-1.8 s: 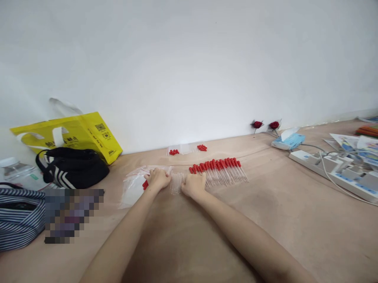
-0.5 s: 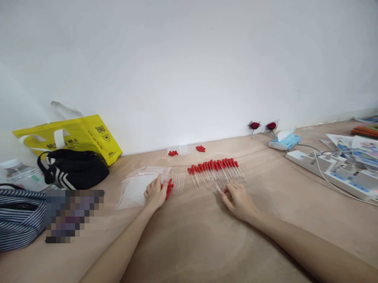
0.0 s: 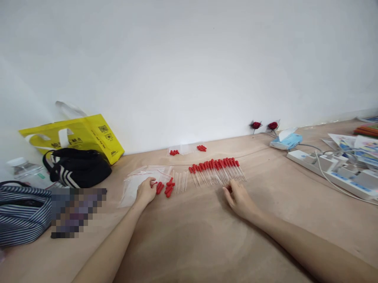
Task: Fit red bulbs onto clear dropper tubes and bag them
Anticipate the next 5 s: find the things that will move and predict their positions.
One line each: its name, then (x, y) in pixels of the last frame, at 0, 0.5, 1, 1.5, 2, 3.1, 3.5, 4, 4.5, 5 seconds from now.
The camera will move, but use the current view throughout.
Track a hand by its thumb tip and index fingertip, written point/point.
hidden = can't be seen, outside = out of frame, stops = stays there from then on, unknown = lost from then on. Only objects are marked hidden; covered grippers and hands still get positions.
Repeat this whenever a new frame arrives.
red rubber bulb: (154, 182) (190, 196) (189, 197) (189, 201) (191, 207) (194, 168) hidden hidden hidden hidden
clear dropper tube: (221, 183) (201, 194) (200, 196) (199, 202) (202, 206) (197, 177) hidden hidden hidden hidden
red rubber bulb: hidden hidden hidden hidden hidden hidden hidden (164, 190) (192, 200) (194, 199)
clear dropper tube: hidden (185, 180) (185, 180) (185, 180) (185, 180) (185, 180) (185, 180) (184, 180) (211, 181) (205, 196)
left hand: (155, 183)/(156, 180) (188, 197)/(192, 197) (191, 198)/(194, 199) (192, 200)/(195, 205) (196, 206)/(197, 211) (171, 191)/(169, 187) (169, 189)/(167, 190) (169, 189)/(168, 189) (189, 200)/(192, 198) (196, 201)/(200, 201)
right hand: (225, 189)/(227, 193) (211, 196)/(206, 196) (209, 199)/(204, 200) (207, 206)/(202, 207) (208, 205)/(206, 209) (202, 173)/(202, 173) (190, 177)/(193, 180) (188, 180)/(188, 181) (220, 186)/(214, 184) (214, 199)/(207, 198)

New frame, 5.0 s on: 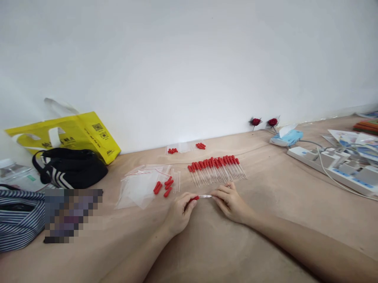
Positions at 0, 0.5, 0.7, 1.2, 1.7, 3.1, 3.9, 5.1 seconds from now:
red rubber bulb: (194, 199) (192, 206) (195, 211) (195, 212) hidden hidden hidden hidden
clear dropper tube: (206, 197) (203, 205) (206, 208) (204, 209) (219, 176) hidden hidden hidden
red rubber bulb: hidden hidden hidden hidden hidden (160, 192) (188, 200) (190, 213)
clear dropper tube: hidden hidden hidden hidden hidden (179, 179) (203, 192) (202, 208)
left hand: (196, 201)/(200, 200) (198, 206)/(199, 209) (200, 210)/(201, 214) (201, 210)/(202, 214) (179, 195)/(178, 185) (166, 190)/(166, 192) (190, 202)/(193, 199) (197, 210)/(198, 214)
right hand: (215, 198)/(208, 198) (214, 206)/(207, 208) (215, 206)/(210, 209) (209, 205)/(210, 211) (221, 178)/(219, 180) (182, 181)/(186, 181) (217, 198)/(205, 193) (210, 208)/(208, 211)

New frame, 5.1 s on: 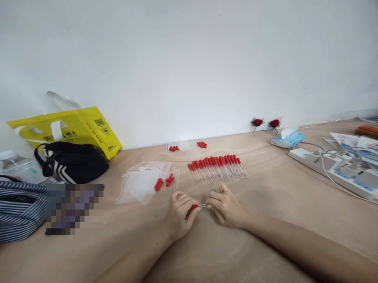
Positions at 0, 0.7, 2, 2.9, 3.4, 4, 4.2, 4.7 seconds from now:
red rubber bulb: (192, 209) (197, 175) (183, 171) stops
clear dropper tube: (203, 205) (205, 181) hidden (191, 180) stops
red rubber bulb: hidden hidden (164, 188) (191, 199) (191, 200) (195, 206) (196, 206) (194, 180)
clear dropper tube: hidden hidden (178, 176) (207, 197) (202, 200) (204, 205) (203, 206) (202, 187)
left hand: (198, 207)/(198, 211) (180, 191)/(177, 183) (169, 188)/(170, 187) (195, 201)/(196, 201) (195, 200)/(197, 203) (198, 206)/(201, 209) (197, 206)/(200, 210) (180, 188)/(180, 180)
right hand: (210, 205)/(208, 209) (209, 184)/(205, 180) (182, 176)/(182, 179) (215, 199)/(209, 198) (210, 204)/(206, 204) (209, 204)/(208, 208) (206, 204)/(206, 208) (205, 189)/(201, 186)

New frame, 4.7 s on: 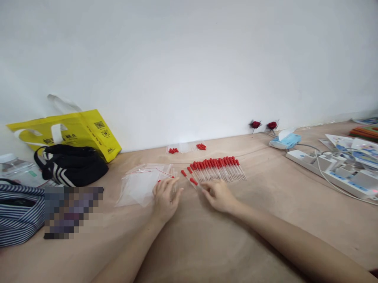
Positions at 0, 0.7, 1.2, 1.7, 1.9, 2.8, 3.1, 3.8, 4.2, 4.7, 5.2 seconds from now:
red rubber bulb: (194, 182) (189, 170) hidden hidden hidden hidden hidden hidden hidden hidden hidden
clear dropper tube: (202, 189) (193, 178) hidden hidden hidden hidden hidden hidden hidden hidden hidden
red rubber bulb: hidden hidden hidden hidden (179, 187) (178, 186) (179, 189) (191, 199) (191, 204) (191, 208) (191, 188)
clear dropper tube: hidden hidden (176, 178) (188, 180) (194, 190) (199, 193) (204, 190) (204, 198) (202, 204) (201, 206) (200, 194)
red rubber bulb: hidden hidden hidden hidden (184, 182) (184, 182) (187, 188) (197, 188) stops
left hand: (180, 190)/(180, 183) (167, 187)/(165, 184) (167, 185)/(167, 182) (173, 182)/(173, 181) (173, 175)/(174, 173) (181, 187)/(180, 187) (181, 190)/(181, 191) (194, 200)/(197, 200) (195, 204)/(198, 208) (197, 207)/(198, 212) (189, 198)/(188, 184)
right hand: (204, 191)/(200, 188) (191, 175)/(195, 176) (176, 184)/(182, 185) (189, 190)/(191, 193) (200, 198)/(203, 201) (204, 196)/(208, 199) (212, 192)/(213, 197) (211, 201)/(203, 200) (211, 206)/(204, 206) (206, 205)/(203, 210) (205, 197)/(201, 198)

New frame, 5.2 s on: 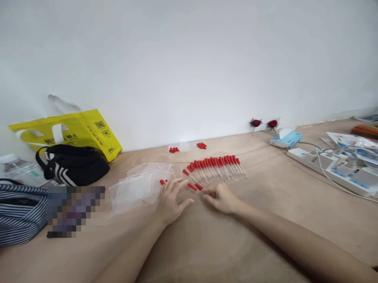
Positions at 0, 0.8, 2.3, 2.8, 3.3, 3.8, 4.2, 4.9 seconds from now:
red rubber bulb: (192, 186) (187, 171) hidden hidden hidden hidden hidden hidden
clear dropper tube: (201, 193) (192, 179) hidden hidden hidden hidden hidden hidden
red rubber bulb: (199, 186) (199, 186) (215, 190) (212, 195) (211, 197) (213, 202) (209, 203) (214, 199)
clear dropper tube: (181, 173) (181, 173) (190, 189) (203, 197) (202, 199) (203, 203) (202, 203) (203, 201)
left hand: (190, 197)/(188, 183) (182, 190)/(178, 189) (186, 190)/(187, 193) (195, 199)/(200, 197) (195, 201)/(203, 198) (194, 204)/(204, 200) (195, 205)/(204, 201) (196, 203)/(204, 200)
right hand: (206, 195)/(202, 196) (195, 173)/(199, 176) (214, 192)/(211, 191) (210, 199)/(205, 196) (210, 199)/(205, 201) (209, 205)/(205, 205) (206, 205)/(201, 206) (207, 202)/(209, 204)

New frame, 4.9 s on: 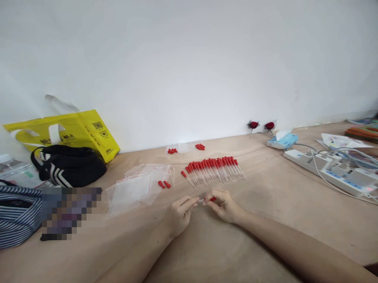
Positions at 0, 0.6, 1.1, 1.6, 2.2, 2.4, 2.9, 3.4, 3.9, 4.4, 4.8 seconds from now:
red rubber bulb: (212, 200) (209, 198) (210, 202) (185, 178) (182, 171) (181, 168) (183, 166) (181, 164) (183, 169) stops
clear dropper tube: (201, 201) (200, 202) (201, 204) (181, 196) (186, 183) (184, 181) (186, 179) (182, 177) (183, 180) stops
left hand: (194, 204)/(202, 201) (197, 205)/(202, 205) (196, 205)/(201, 207) (184, 188)/(185, 195) (187, 180)/(185, 183) (184, 174)/(182, 174) (187, 171)/(185, 169) (184, 168)/(182, 166) (180, 168)/(179, 168) (169, 186)/(168, 185) (168, 191)/(172, 189)
right hand: (205, 203)/(207, 205) (205, 201)/(207, 200) (205, 205)/(202, 207) (216, 188)/(213, 181) (215, 192)/(212, 187) (215, 194)/(212, 189) (214, 194)/(210, 189) (214, 196)/(210, 191) (213, 195)/(210, 191) (211, 195)/(207, 194) (184, 179)/(184, 182)

